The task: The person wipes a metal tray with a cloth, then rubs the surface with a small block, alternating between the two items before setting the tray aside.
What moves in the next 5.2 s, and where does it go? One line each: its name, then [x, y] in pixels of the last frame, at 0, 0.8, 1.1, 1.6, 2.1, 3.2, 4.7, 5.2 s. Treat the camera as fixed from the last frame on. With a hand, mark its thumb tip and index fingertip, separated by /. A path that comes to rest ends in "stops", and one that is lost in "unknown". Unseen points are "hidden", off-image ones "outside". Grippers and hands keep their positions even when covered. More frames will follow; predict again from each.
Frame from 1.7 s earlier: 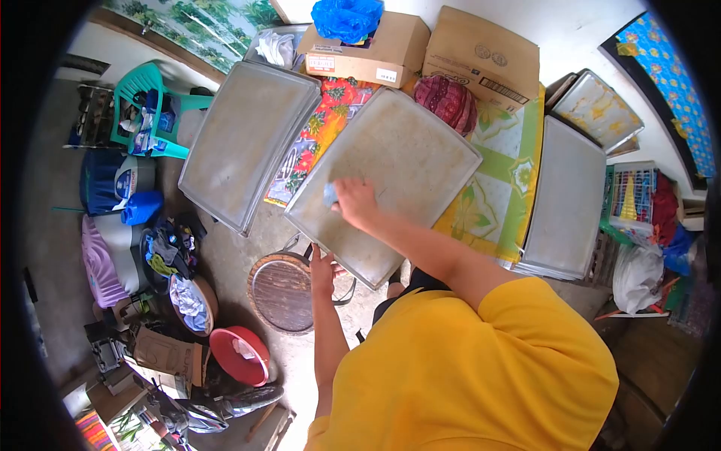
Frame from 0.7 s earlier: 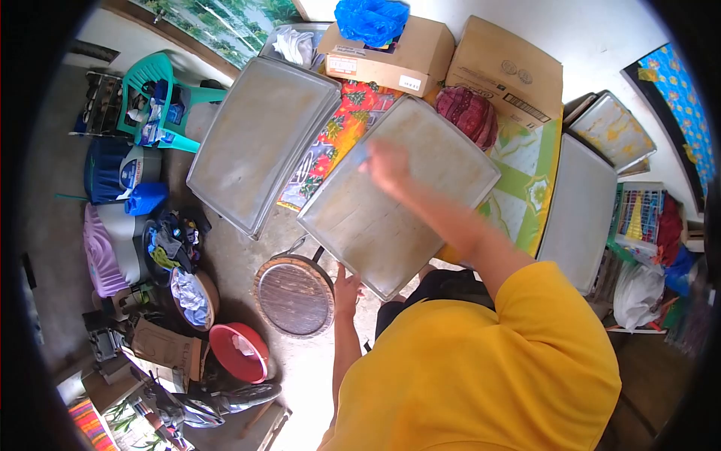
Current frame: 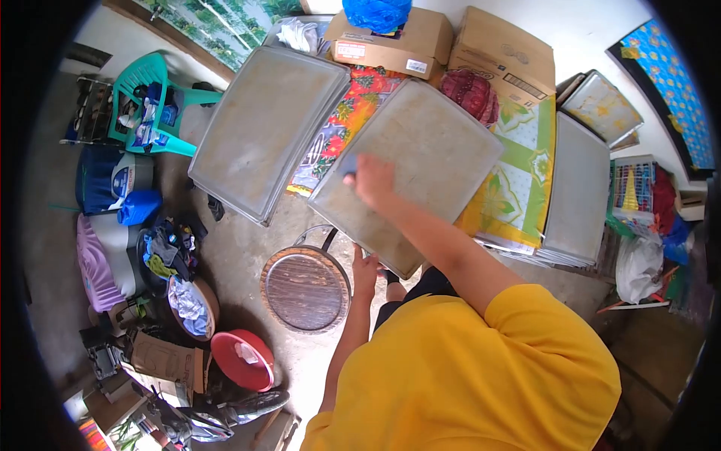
small dark rectangular scraper block: [350, 167] [477, 137] [437, 162] [477, 159] [495, 148] [390, 205] [416, 122] [386, 131]
left hand: [376, 255]/[355, 243] [368, 252]/[347, 239] [367, 251]/[346, 237] [367, 251]/[345, 236] [350, 246]/[331, 231] [347, 241]/[327, 225] [353, 253]/[333, 236] [353, 252]/[334, 235]
right hand: [349, 177]/[361, 162] [463, 145]/[480, 140] [434, 174]/[449, 162] [460, 169]/[478, 163] [485, 154]/[507, 150] [396, 217]/[409, 197] [420, 135]/[433, 112] [383, 144]/[400, 129]

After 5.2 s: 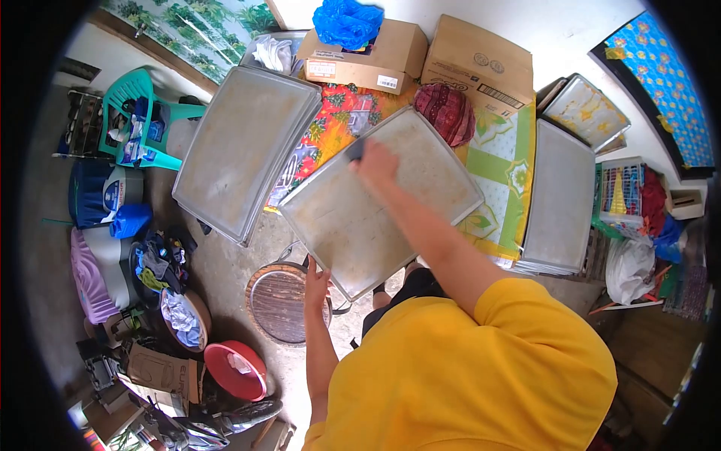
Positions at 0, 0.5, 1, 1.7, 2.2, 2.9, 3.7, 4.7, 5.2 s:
small dark rectangular scraper block: [356, 151] [350, 168] [311, 196] [322, 181] [334, 212] [326, 204] [391, 201] [357, 207] [398, 220]
left hand: [328, 271]/[310, 254] [329, 269]/[309, 253] [341, 266]/[321, 249] [341, 269]/[327, 250] [348, 277]/[337, 256] [347, 277]/[352, 271] [351, 287]/[342, 268] [350, 286]/[343, 265] [351, 294]/[353, 271]
right hand: [354, 165]/[370, 148] [349, 183]/[362, 166] [319, 202]/[329, 183] [321, 196]/[335, 172] [334, 226]/[348, 209] [326, 221]/[338, 205] [384, 215]/[405, 202] [355, 224]/[372, 205] [391, 231]/[413, 220]

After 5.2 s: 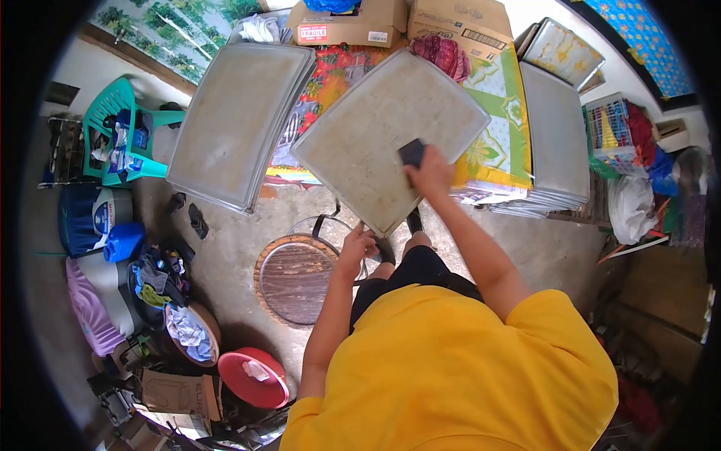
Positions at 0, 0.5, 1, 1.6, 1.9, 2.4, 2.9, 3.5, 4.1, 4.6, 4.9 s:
small dark rectangular scraper block: [411, 154] [394, 161] [308, 193] [435, 115] [479, 98] [452, 110] [473, 107] [403, 176] [457, 86] [381, 119] [403, 87]
left hand: [374, 242]/[372, 219] [384, 252]/[383, 223] [383, 250]/[382, 225] [378, 239]/[380, 223] [377, 233]/[379, 220] [379, 227]/[380, 217] [378, 227]/[375, 212] [378, 226]/[370, 211] [377, 225]/[345, 212] stops
right hand: [406, 167]/[427, 152] [391, 177]/[409, 159] [319, 198]/[311, 190] [448, 112]/[451, 104] [470, 105]/[494, 98] [445, 123]/[463, 109] [467, 119]/[485, 105] [409, 186]/[421, 161] [451, 95]/[469, 76] [387, 134]/[386, 103] [405, 100]/[410, 73]

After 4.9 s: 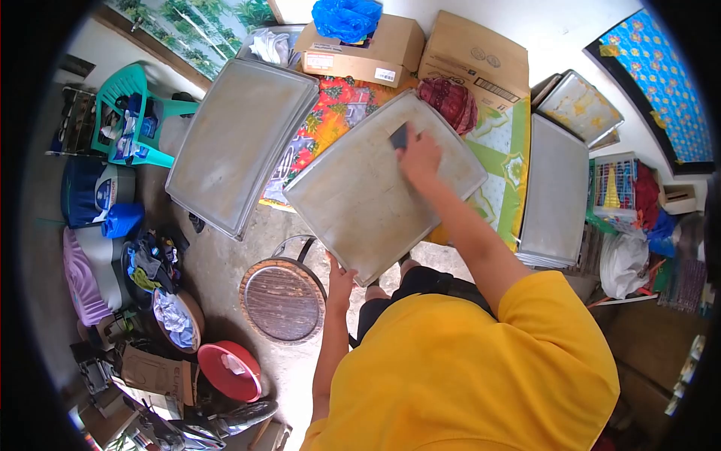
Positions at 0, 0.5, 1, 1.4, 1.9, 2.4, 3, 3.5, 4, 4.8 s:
small dark rectangular scraper block: [400, 138] [436, 111] [395, 114] [368, 134] [312, 179] [317, 171] [275, 220] [298, 227] [475, 164] [470, 195]
left hand: [354, 271]/[326, 250] [352, 273]/[328, 252] [352, 274]/[327, 251] [351, 275]/[326, 252] [352, 277]/[327, 251] [348, 280]/[326, 251] [350, 277]/[334, 249] [350, 280]/[338, 251] [344, 280]/[336, 257] [349, 278]/[340, 259]
right hand: [400, 152]/[410, 124] [430, 119]/[448, 96] [393, 123]/[404, 98] [366, 147]/[379, 120] [313, 190]/[319, 159] [311, 188]/[321, 157] [276, 228]/[278, 206] [311, 232]/[307, 223] [466, 167]/[498, 156] [460, 201]/[491, 185]

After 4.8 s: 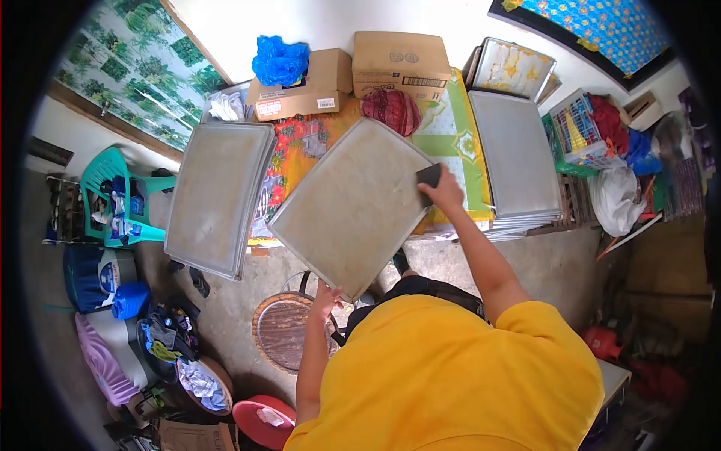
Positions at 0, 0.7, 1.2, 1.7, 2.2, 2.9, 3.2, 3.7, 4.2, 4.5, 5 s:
metal baking tray: [356, 206] [374, 191] [372, 192] [370, 193] [368, 194] [368, 195] stops
small dark rectangular scraper block: [428, 179] [362, 181] [415, 139] [365, 142] [329, 169] [325, 194] [345, 188] [371, 203] [340, 251] [362, 241] [376, 234]
left hand: [343, 287]/[332, 274] [357, 270]/[342, 257] [356, 271]/[343, 258] [356, 270]/[343, 258] [356, 271]/[344, 260] [356, 270]/[344, 261] [356, 271]/[343, 260] [362, 289]/[362, 279] [366, 299]/[368, 281] stops
right hand: [421, 188]/[445, 165] [365, 185]/[363, 181] [410, 141]/[425, 128] [359, 156]/[369, 142] [332, 179]/[339, 162] [327, 203]/[335, 189] [338, 203]/[349, 189] [367, 214]/[383, 201] [347, 254]/[356, 238] [362, 254]/[375, 235] [374, 244]/[388, 229]

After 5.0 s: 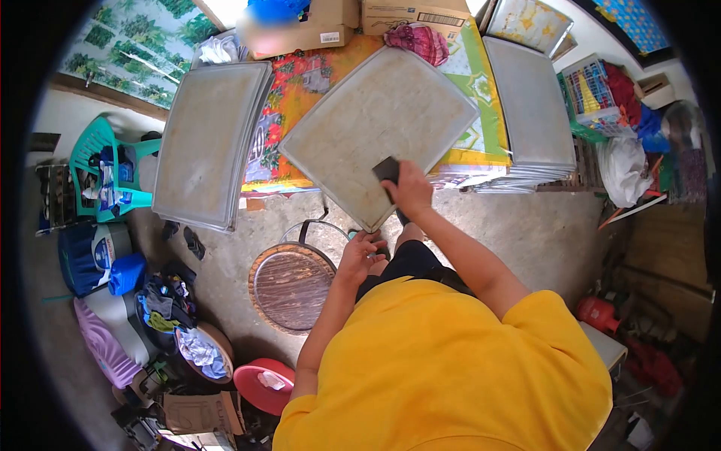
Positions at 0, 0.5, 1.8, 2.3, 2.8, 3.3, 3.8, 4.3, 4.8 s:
small dark rectangular scraper block: [386, 171] [361, 195] [478, 86] [445, 102] [432, 77] [414, 48] [366, 88] [445, 69] [483, 73]
left hand: [374, 250]/[376, 228] [377, 246]/[381, 225] [366, 215]/[359, 210] [366, 214]/[361, 210] [367, 217]/[329, 201] [367, 218]/[330, 200] [365, 220]/[329, 202] [366, 219]/[330, 202] [360, 227]/[328, 206]
right hand: [385, 183]/[400, 166] [363, 209]/[374, 188] [466, 96]/[485, 86] [437, 117]/[454, 106] [424, 93]/[439, 74] [412, 64]/[424, 43] [370, 103]/[374, 77] [436, 73]/[454, 66] [430, 46]/[449, 39]

